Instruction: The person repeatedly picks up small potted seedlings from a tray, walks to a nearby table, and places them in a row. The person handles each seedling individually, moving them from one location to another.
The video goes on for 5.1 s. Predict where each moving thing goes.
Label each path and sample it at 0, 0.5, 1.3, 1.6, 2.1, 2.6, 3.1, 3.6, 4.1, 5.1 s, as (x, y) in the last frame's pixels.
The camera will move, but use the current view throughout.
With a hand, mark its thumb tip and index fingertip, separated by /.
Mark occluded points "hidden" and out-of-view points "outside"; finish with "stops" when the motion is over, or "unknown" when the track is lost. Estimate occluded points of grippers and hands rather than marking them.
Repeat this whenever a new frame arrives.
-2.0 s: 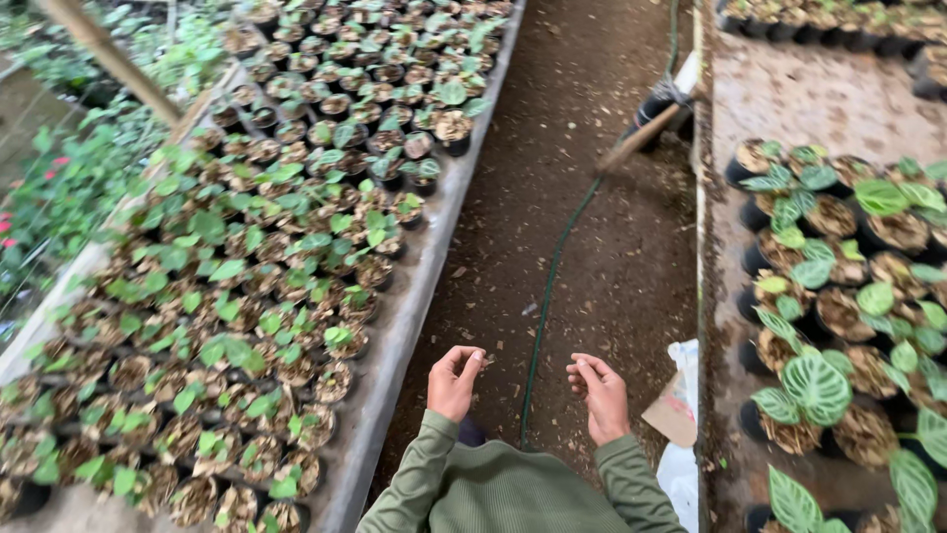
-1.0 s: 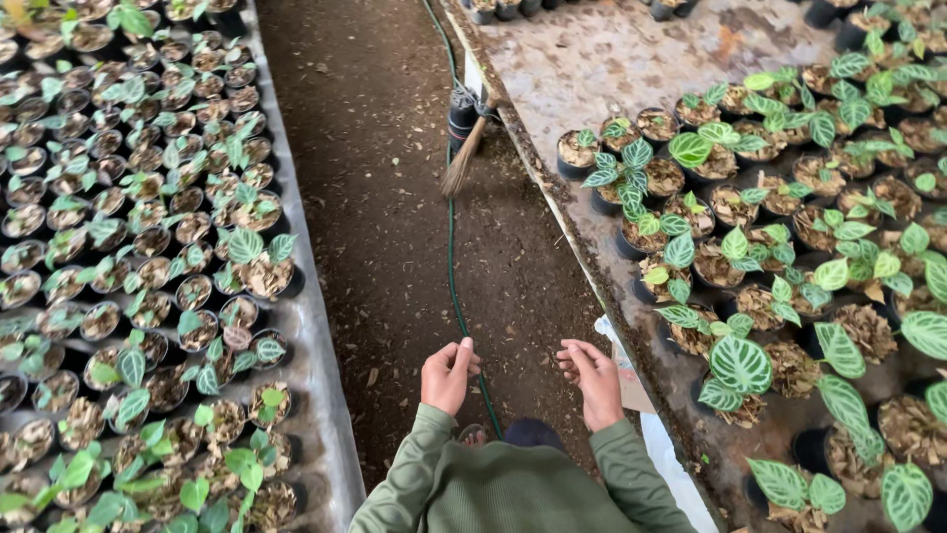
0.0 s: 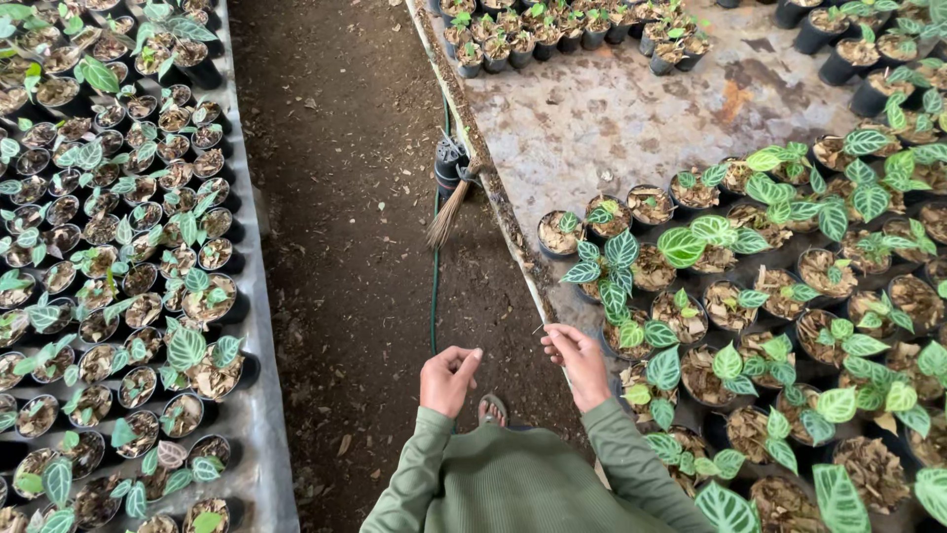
small black pot with single-leaf seedling: (666, 58) (666, 58) (666, 58) (666, 58) (666, 58) (666, 58) (666, 58) (666, 58) (666, 69) (575, 70)
left hand: (476, 353)/(473, 363) (510, 302)/(509, 311) (479, 216)/(476, 208) (456, 184)/(454, 176) (473, 159)/(471, 156) (512, 142)/(512, 139) (533, 144)/(532, 144) (551, 160)/(545, 164) (550, 163)/(542, 168) (525, 116)/(524, 115)
right hand: (554, 334)/(544, 329) (578, 311)/(569, 306) (543, 221)/(539, 218) (526, 188)/(525, 186) (554, 151)/(554, 151) (593, 141)/(592, 142) (630, 126)/(631, 128) (655, 107)/(658, 111) (658, 104)/(661, 106) (578, 112)/(584, 115)

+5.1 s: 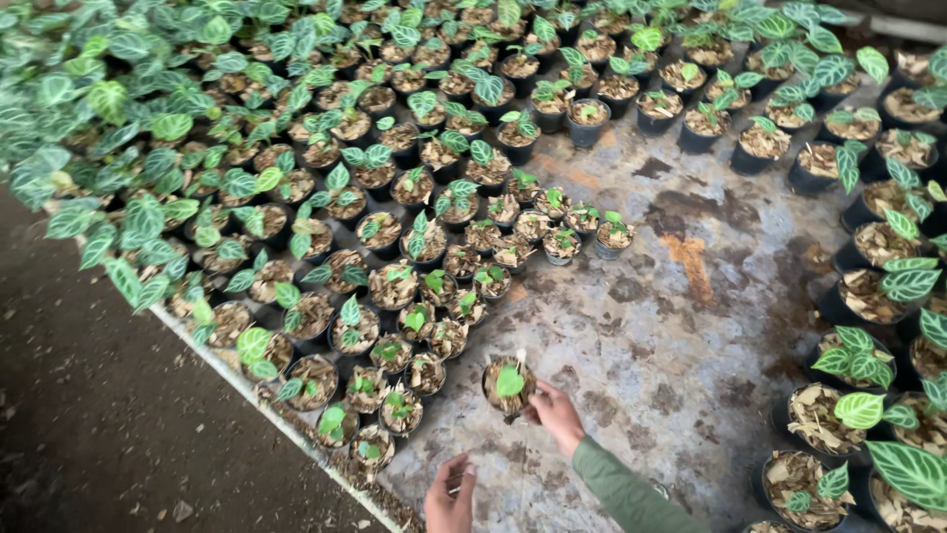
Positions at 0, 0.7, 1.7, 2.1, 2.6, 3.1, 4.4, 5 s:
small black pot with single-leaf seedling: (509, 385) outside outside outside outside outside hidden hidden
left hand: (471, 470)/(465, 457) outside/(390, 529) outside outside outside outside outside outside
right hand: (532, 398)/(535, 381) (454, 527)/(458, 492) outside outside outside outside outside unknown

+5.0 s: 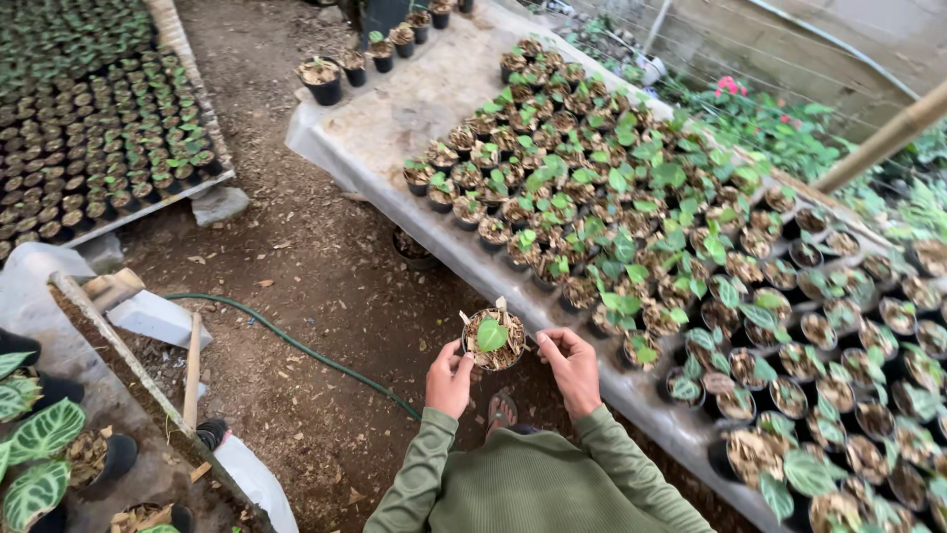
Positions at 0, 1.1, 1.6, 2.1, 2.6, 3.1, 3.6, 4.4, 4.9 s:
small black pot with single-leaf seedling: (493, 339) (431, 225) (408, 194) (439, 156) (469, 134) (467, 106) (467, 91) (487, 76) (496, 80)
left hand: (468, 356)/(465, 341) (410, 235)/(411, 226) (386, 200)/(391, 194) (420, 163)/(422, 158) (449, 137)/(445, 133) (449, 109)/(452, 108) (452, 94)/(449, 91) (480, 76)/(478, 73) (489, 80)/(487, 76)
right hand: (541, 338)/(537, 338) (460, 221)/(458, 222) (437, 188)/(435, 189) (468, 139)/(467, 140) (512, 144)/(512, 143) (500, 121)/(500, 122) (485, 95)/(486, 99) (513, 135)/(514, 138) (519, 153)/(521, 156)

